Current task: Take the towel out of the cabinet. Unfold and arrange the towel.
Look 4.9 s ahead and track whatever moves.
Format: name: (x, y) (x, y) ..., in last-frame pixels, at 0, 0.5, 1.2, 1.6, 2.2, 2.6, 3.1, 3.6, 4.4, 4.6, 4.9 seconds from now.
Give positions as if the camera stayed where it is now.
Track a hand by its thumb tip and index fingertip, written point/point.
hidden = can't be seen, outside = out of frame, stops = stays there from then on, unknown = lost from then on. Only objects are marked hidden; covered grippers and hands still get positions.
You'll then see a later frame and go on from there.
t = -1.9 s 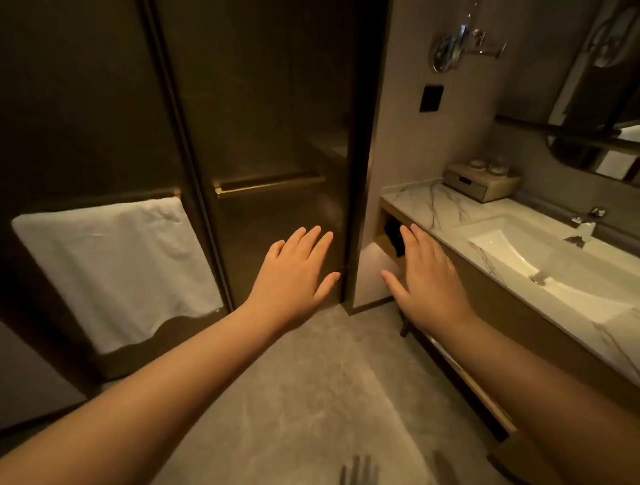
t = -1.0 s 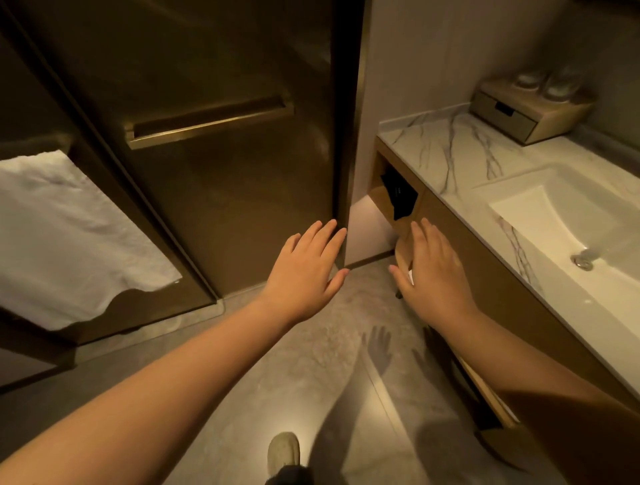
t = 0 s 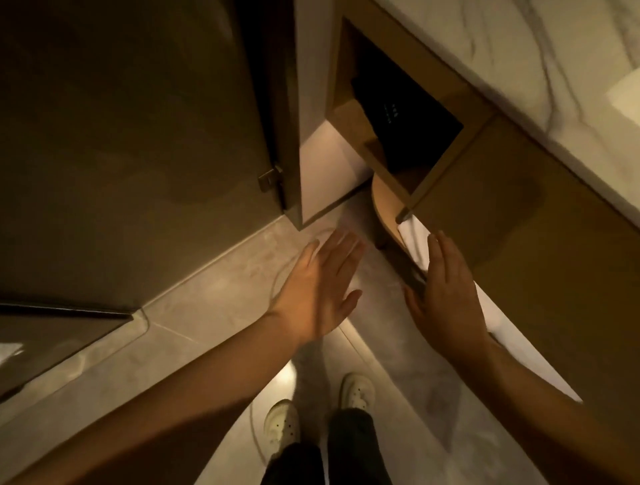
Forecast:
white towel: (417, 240) (417, 240) (417, 240) (409, 254) (393, 266) (367, 328) hidden hidden hidden hidden hidden
left hand: (361, 287)/(358, 239) (381, 272)/(384, 243) (402, 253)/(420, 235) (402, 248)/(422, 235) (392, 269)/(402, 249) (350, 300)/(354, 268) outside unknown
right hand: (399, 284)/(429, 236) (406, 283)/(426, 255) (417, 270)/(429, 250) (425, 268)/(427, 253) (406, 278)/(412, 264) (384, 301)/(394, 282) unknown

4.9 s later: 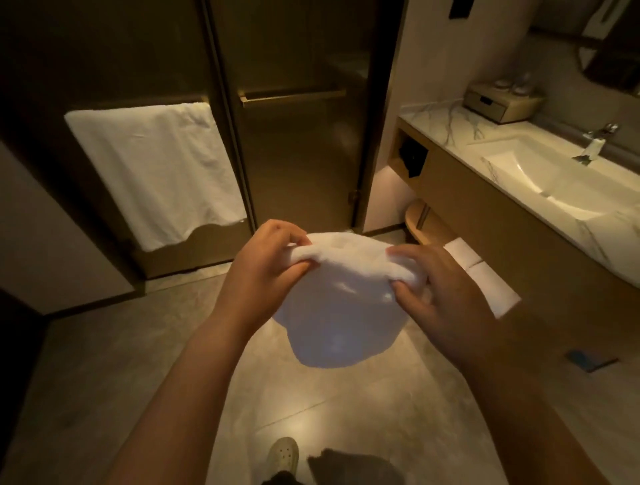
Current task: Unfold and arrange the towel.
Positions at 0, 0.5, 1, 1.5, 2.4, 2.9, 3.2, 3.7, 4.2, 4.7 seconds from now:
white towel: (345, 295) (369, 428) (309, 441) (313, 460) outside outside outside outside outside outside
left hand: (315, 255)/(309, 245) (326, 350)/(322, 333) (273, 362)/(269, 348) (259, 354)/(262, 342) (243, 429)/(234, 356) (229, 456)/(226, 431) (203, 476)/(197, 444) outside/(176, 450) (153, 480)/(162, 443) outside/(158, 449)
right hand: (390, 281)/(388, 249) (433, 404)/(416, 362) (384, 420)/(371, 373) (380, 404)/(374, 387) (307, 399)/(297, 383) (268, 448)/(263, 432) (280, 443)/(278, 424) (280, 450)/(272, 419) (246, 474)/(252, 432) (236, 451)/(238, 394)

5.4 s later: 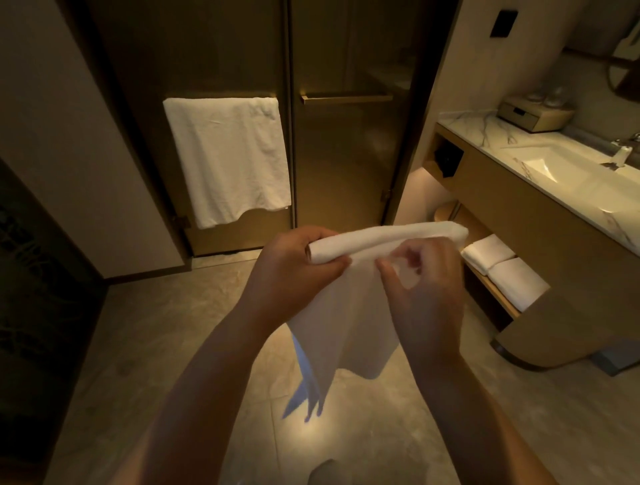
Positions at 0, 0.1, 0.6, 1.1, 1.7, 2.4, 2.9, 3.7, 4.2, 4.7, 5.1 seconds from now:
white towel: (345, 310) (341, 310) (323, 317) (335, 321) (341, 308) (351, 306) (345, 311) (333, 332) (322, 358) (345, 352) (381, 323)
left hand: (346, 257)/(345, 241) (352, 255)/(351, 238) (334, 252)/(335, 241) (331, 247)/(351, 257) (339, 243)/(353, 238) (342, 246)/(357, 241) (328, 240)/(346, 234) (300, 222)/(306, 226) (347, 258)/(349, 256) (341, 264)/(341, 273) (358, 294)/(350, 293)
right hand: (376, 261)/(397, 247) (365, 262)/(378, 252) (340, 274)/(346, 254) (336, 299)/(357, 257) (323, 318)/(357, 278) (325, 308)/(359, 281) (360, 290)/(356, 277) (433, 285)/(426, 266) (355, 264)/(351, 259) (383, 240)/(378, 229) (461, 204)/(449, 197)

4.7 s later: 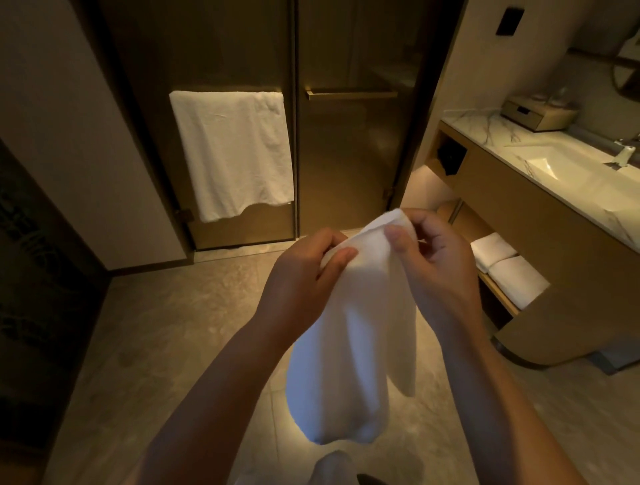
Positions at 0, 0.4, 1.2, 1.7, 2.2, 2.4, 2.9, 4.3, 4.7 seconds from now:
white towel: (352, 330) (387, 303) (415, 308) (391, 314) (355, 332) (357, 326) (392, 312) (346, 319) (324, 333)
left hand: (349, 246)/(348, 255) (364, 276)/(356, 276) (380, 282)/(389, 276) (371, 262)/(381, 253) (372, 261)/(371, 237) (368, 264)/(362, 239) (369, 275)/(368, 270) (347, 259)/(350, 253) (330, 267)/(336, 257)
right hand: (390, 222)/(385, 212) (467, 186)/(455, 181) (491, 196)/(478, 192) (486, 232)/(488, 211) (378, 263)/(374, 258) (386, 250)/(379, 244) (424, 247)/(418, 233) (373, 287)/(366, 241) (346, 273)/(338, 262)

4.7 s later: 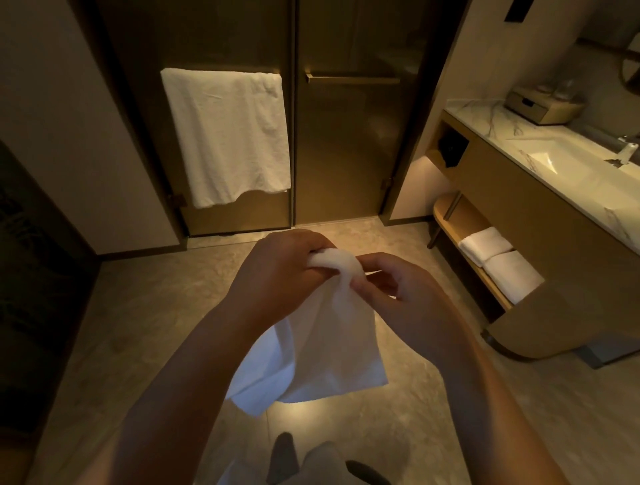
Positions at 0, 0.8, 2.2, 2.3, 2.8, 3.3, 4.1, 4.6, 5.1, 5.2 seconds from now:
white towel: (322, 335) (356, 316) (322, 340) (320, 337) (320, 342) (334, 338) (359, 348) (383, 343) (460, 292) (462, 280)
left hand: (330, 264)/(337, 254) (342, 253)/(338, 228) (345, 256)/(353, 248) (345, 259)/(353, 252) (346, 261)/(356, 255) (333, 255)/(342, 250) (282, 258)/(285, 257) (320, 279)/(322, 279) (397, 237)/(398, 238) (400, 235)/(401, 237)
right hand: (347, 272)/(339, 259) (396, 247)/(390, 238) (353, 247)/(352, 249) (350, 248)/(351, 251) (365, 256)/(362, 243) (402, 247)/(395, 252) (474, 280)/(471, 281) (493, 298)/(489, 295) (521, 248)/(517, 249) (519, 246)/(516, 247)

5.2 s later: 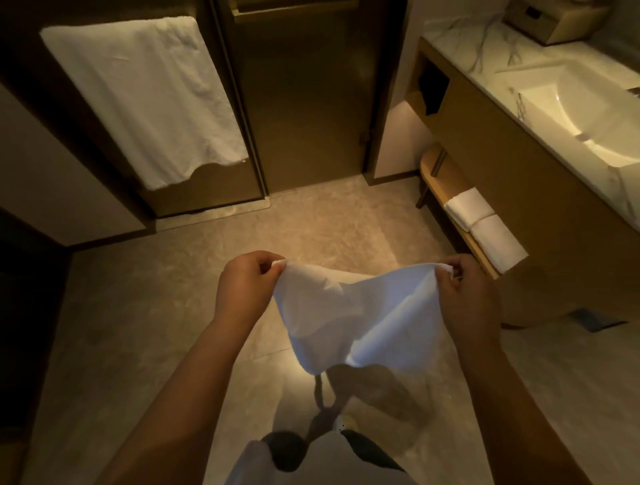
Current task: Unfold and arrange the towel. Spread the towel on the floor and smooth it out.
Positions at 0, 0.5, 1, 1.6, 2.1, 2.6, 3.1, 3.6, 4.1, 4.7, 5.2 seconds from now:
white towel: (358, 318) (347, 267) (335, 179) (356, 140) (379, 116) (348, 106) (331, 175) (329, 216) (330, 221) (327, 227) (327, 228)
left hand: (280, 260)/(286, 259) (288, 221)/(292, 221) (295, 142)/(298, 144) (319, 123)/(320, 124) (335, 98)/(336, 100) (315, 96)/(316, 98) (308, 177)/(310, 177) (313, 219)/(315, 219) (322, 229)/(321, 232) (323, 235)/(315, 231) (322, 235)/(317, 235)
right hand: (441, 265)/(438, 266) (413, 218)/(411, 219) (384, 138)/(384, 139) (390, 120)/(390, 119) (393, 91)/(392, 92) (371, 83)/(369, 86) (348, 160)/(347, 162) (342, 207)/(342, 208) (345, 227)/(346, 228) (340, 224)/(335, 218) (339, 224)/(336, 222)

